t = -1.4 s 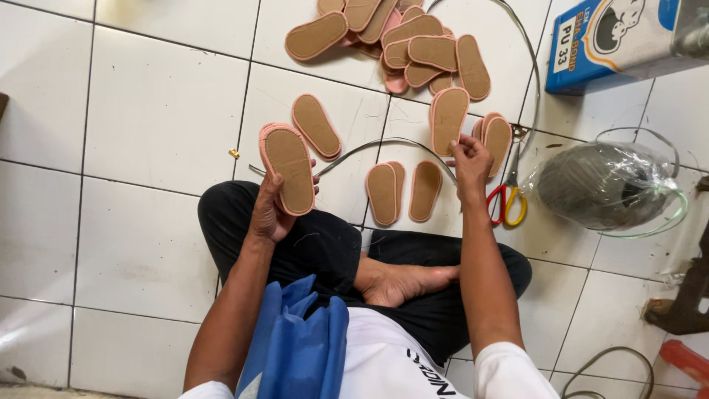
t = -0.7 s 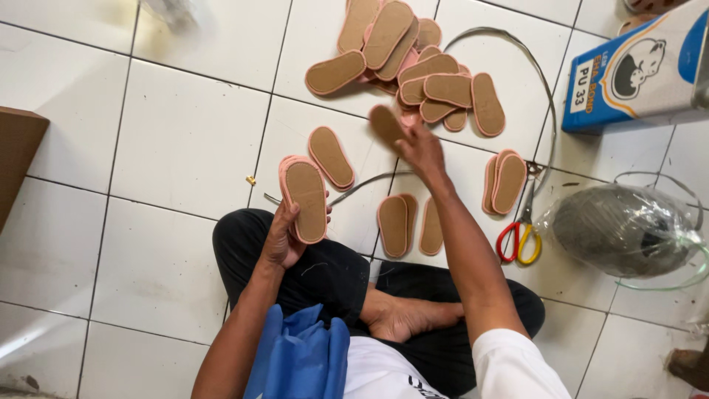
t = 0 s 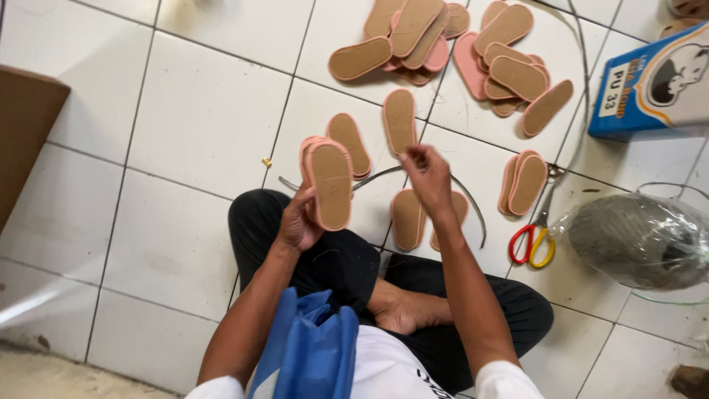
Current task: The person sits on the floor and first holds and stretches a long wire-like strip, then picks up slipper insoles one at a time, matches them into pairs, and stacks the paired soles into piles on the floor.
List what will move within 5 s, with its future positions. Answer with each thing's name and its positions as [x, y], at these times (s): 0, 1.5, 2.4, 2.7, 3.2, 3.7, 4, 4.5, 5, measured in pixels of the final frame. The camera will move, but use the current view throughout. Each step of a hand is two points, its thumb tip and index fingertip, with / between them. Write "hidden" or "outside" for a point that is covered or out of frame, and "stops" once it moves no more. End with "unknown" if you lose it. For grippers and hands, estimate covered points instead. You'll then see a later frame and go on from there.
small stack of pink-edged insoles: [327, 183] [296, 181] [299, 179] [305, 180] [317, 171] [349, 188] [352, 196] [367, 207] [357, 209]
tan insole with pink edge: [331, 185] [369, 135] [338, 137] stops
tan insole with pink edge: hidden [306, 183] [360, 154] [398, 123] stops
tan insole with pink edge: hidden hidden [308, 178] [313, 180] [347, 179] [382, 188] [438, 208] [449, 218] [449, 218]
tan insole with pink edge: hidden hidden hidden hidden hidden [357, 197] [360, 202] [383, 222] [372, 222]
left hand: [313, 188]/[328, 165] [288, 190]/[300, 165] [300, 192]/[298, 167] [295, 188]/[305, 163] [330, 187]/[331, 163] [356, 200]/[357, 172] [346, 202]/[359, 178] [371, 219]/[378, 198] [360, 215]/[368, 196]
right hand: [397, 153]/[404, 145] [373, 143]/[375, 133] [370, 168]/[368, 160] [410, 130]/[421, 119] [361, 199]/[363, 194] [398, 206]/[397, 202] [444, 225]/[447, 216] [397, 237]/[394, 228] [406, 222]/[423, 214]

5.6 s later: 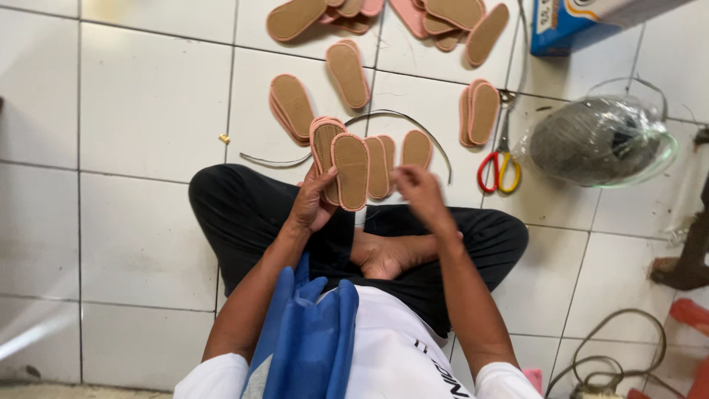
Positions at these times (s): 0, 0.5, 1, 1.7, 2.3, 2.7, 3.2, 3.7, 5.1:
small stack of pink-edged insoles: [331, 160] [345, 155] [344, 150] [323, 156] [289, 138] [266, 139] [278, 141] [290, 145] [326, 148]
tan insole with pink edge: [350, 172] [471, 117] [431, 108] stops
striped tan insole with pink edge: [326, 152] [345, 160] [346, 154] [342, 162] [316, 149] [310, 104] [314, 98] stops
tan insole with pink edge: hidden hidden hidden hidden hidden [281, 150] [350, 132] [330, 154] [353, 164]
left hand: [335, 166]/[339, 145] [344, 160]/[356, 143] [331, 148]/[351, 137] [328, 161]/[334, 143] [299, 146]/[298, 128] [244, 139]/[278, 124] [259, 143]/[290, 128] [289, 153]/[295, 135] [313, 148]/[333, 136]
right hand: [391, 174]/[391, 167] [476, 116]/[500, 104] [429, 109]/[448, 92] [356, 180]/[357, 171] [324, 167]/[331, 161] [324, 124]/[334, 108] [354, 146]/[352, 143] [337, 173]/[338, 164] [369, 174]/[372, 161]

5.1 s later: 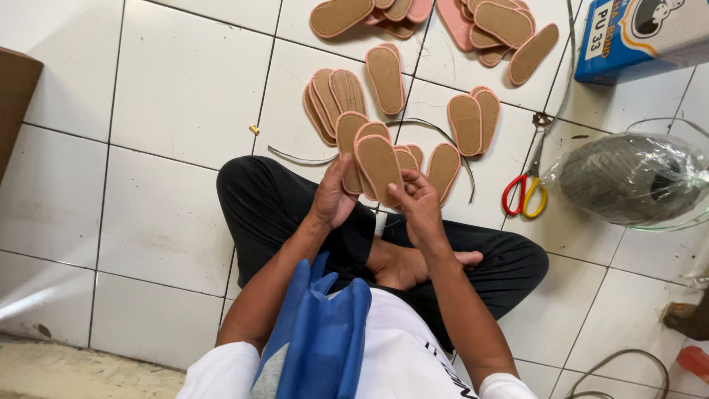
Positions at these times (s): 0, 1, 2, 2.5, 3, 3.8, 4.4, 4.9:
large bunch of pink-edged insoles: [377, 13] [377, 13] outside outside outside [277, 22] [324, 75] [317, 79]
loose pile of pink-edged insoles: [502, 25] [502, 25] [502, 25] [502, 25] [502, 25] [479, 30] [350, 91] [331, 85]
tan insole with pink edge: [379, 170] [403, 179] stops
tan insole with pink edge: hidden [397, 96] [404, 83] stops
tan insole with pink edge: [533, 54] [533, 54] [533, 54] [533, 54] [532, 51] [479, 29] [343, 95] [326, 80]
left hand: [344, 152]/[364, 141] [341, 154]/[360, 146] [380, 3]/outside outside outside [275, 46]/[273, 27] [320, 88]/[321, 76] [317, 105]/[320, 89]
right hand: [396, 184]/[399, 170] [402, 118]/[407, 104] outside outside [534, 18]/[582, 28] [474, 36]/[504, 21] [345, 108]/[372, 61] [353, 110]/[373, 46]

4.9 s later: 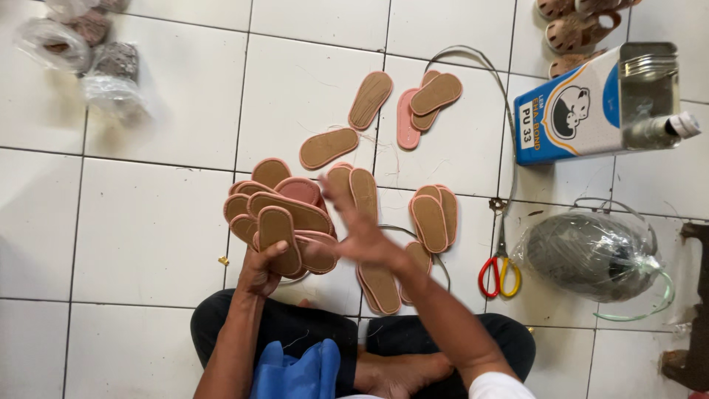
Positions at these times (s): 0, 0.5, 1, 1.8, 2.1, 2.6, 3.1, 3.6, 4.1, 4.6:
large bunch of pink-edged insoles: [279, 219] [289, 226] [267, 213] [229, 234] [235, 236] [242, 236] [242, 234] [269, 242] [277, 304] [292, 313]
few tan and pink insoles: [428, 104] [429, 101] [409, 124] [373, 104] [317, 139] [332, 123] [324, 136] [300, 227] [309, 283] hidden
tan insole with pink edge: [289, 211] [300, 228] [274, 210] [240, 225] [248, 223] [253, 215] [256, 216] hidden hidden hidden
tan insole with pink edge: [370, 100] [370, 100] [370, 100] [367, 114] [314, 145] hidden hidden hidden hidden hidden
tan insole with pink edge: hidden hidden hidden hidden hidden hidden hidden [291, 239] [303, 309] [321, 312]
left hand: [283, 244]/[284, 221] [291, 254]/[292, 233] [265, 242]/[265, 220] [232, 258]/[230, 234] [237, 257]/[235, 232] [247, 253]/[242, 228] [247, 251]/[245, 229] [266, 254]/[272, 230] [285, 309]/[280, 275] [290, 327]/[287, 288]
right hand: [318, 245]/[329, 183] [419, 86]/[457, 87] [396, 127]/[426, 121] [368, 129]/[377, 97] [329, 156]/[327, 129] [335, 146]/[338, 129] [332, 150]/[327, 119] [278, 263]/[293, 207] [303, 315]/[327, 285] [340, 297]/[338, 291]

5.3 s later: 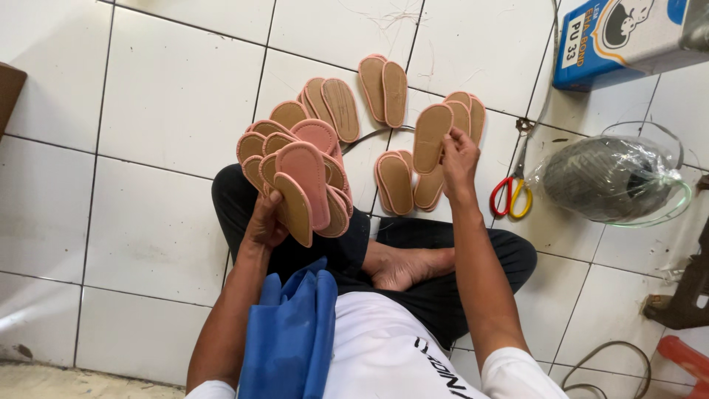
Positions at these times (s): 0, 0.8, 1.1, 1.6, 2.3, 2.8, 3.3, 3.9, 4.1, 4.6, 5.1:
large bunch of pink-edged insoles: [295, 172] [308, 139] [302, 141] [269, 171] [272, 157] [271, 160] [269, 159] [272, 159] [281, 154] [302, 157] [304, 160]
tan insole with pink edge: [432, 137] [380, 99] stops
tan insole with pink edge: [292, 209] [320, 174] [316, 184] [351, 123] [338, 115] stops
pink-backed tan insole: [304, 181] [323, 131] [316, 134] [291, 210] [303, 192] [409, 180] [409, 152] [404, 148] [412, 173] [400, 182] [390, 187]
striped tan insole with pink edge: hidden hidden hidden hidden hidden [295, 202] [299, 200] [298, 194] [308, 190] [331, 197] [332, 199]
tan insole with pink edge: hidden hidden hidden hidden hidden [278, 162] [278, 161] [280, 156] [290, 151] [312, 154] [314, 157]
left hand: [278, 192]/[288, 166] [302, 161]/[309, 141] [288, 169]/[303, 145] [254, 190]/[272, 167] [273, 179]/[273, 154] [265, 178]/[270, 156] [264, 176]/[270, 155] [266, 172]/[265, 151] [275, 166]/[277, 147] [297, 168]/[298, 149] [300, 169]/[301, 150]
right hand: [444, 127]/[440, 118] [335, 194]/[346, 187] [330, 202]/[340, 197] [364, 127]/[365, 129] [313, 197]/[328, 194] [412, 155]/[399, 155] [423, 151]/[434, 133] [414, 142]/[422, 126] [424, 166]/[433, 152] [392, 182]/[424, 165] [402, 189]/[445, 160]

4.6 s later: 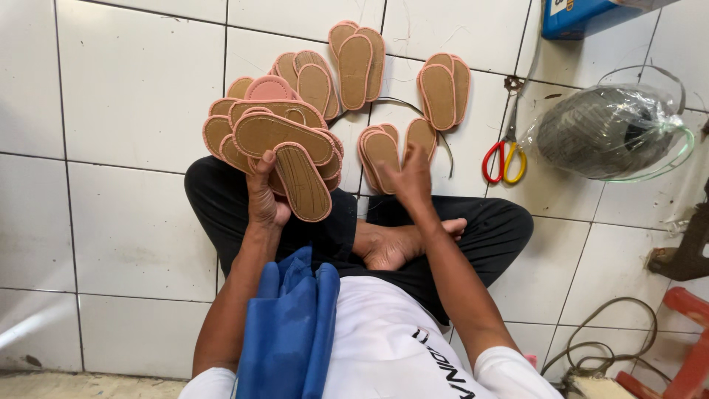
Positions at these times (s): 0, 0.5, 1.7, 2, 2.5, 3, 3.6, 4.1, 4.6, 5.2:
large bunch of pink-edged insoles: [274, 142] [276, 145] [235, 153] [242, 152] [249, 151] [268, 145] [318, 169] [314, 168] [301, 146] [301, 152]
pink-backed tan insole: [382, 158] [364, 162] stops
striped tan insole with pink edge: [301, 182] [303, 185] [344, 120] [313, 81] [313, 81] [313, 81] hidden hidden hidden hidden
tan insole with pink edge: [282, 137] [285, 141] [247, 155] [254, 153] [275, 140] [339, 62] [339, 62] hidden hidden hidden
tan insole with pink edge: hidden hidden hidden hidden [252, 171] [270, 160] [309, 173] [354, 59] [347, 63] [347, 63]
tan insole with pink edge: hidden hidden hidden hidden hidden hidden hidden [325, 199] [322, 171] [416, 185]
left hand: [269, 154]/[270, 134] [271, 155]/[273, 134] [232, 169]/[232, 142] [241, 168]/[238, 144] [230, 175]/[243, 148] [255, 157]/[264, 140] [283, 161]/[316, 154] [281, 162]/[306, 155] [272, 145]/[298, 135] [270, 154]/[296, 144]
right hand: [377, 159]/[408, 137] [388, 165]/[429, 130] [347, 95]/[359, 70] [309, 141]/[316, 119] [305, 174]/[320, 139] [338, 122]/[345, 100] [332, 135]/[325, 123] [391, 69]/[402, 58] [337, 205]/[356, 168] [419, 169]/[426, 148]

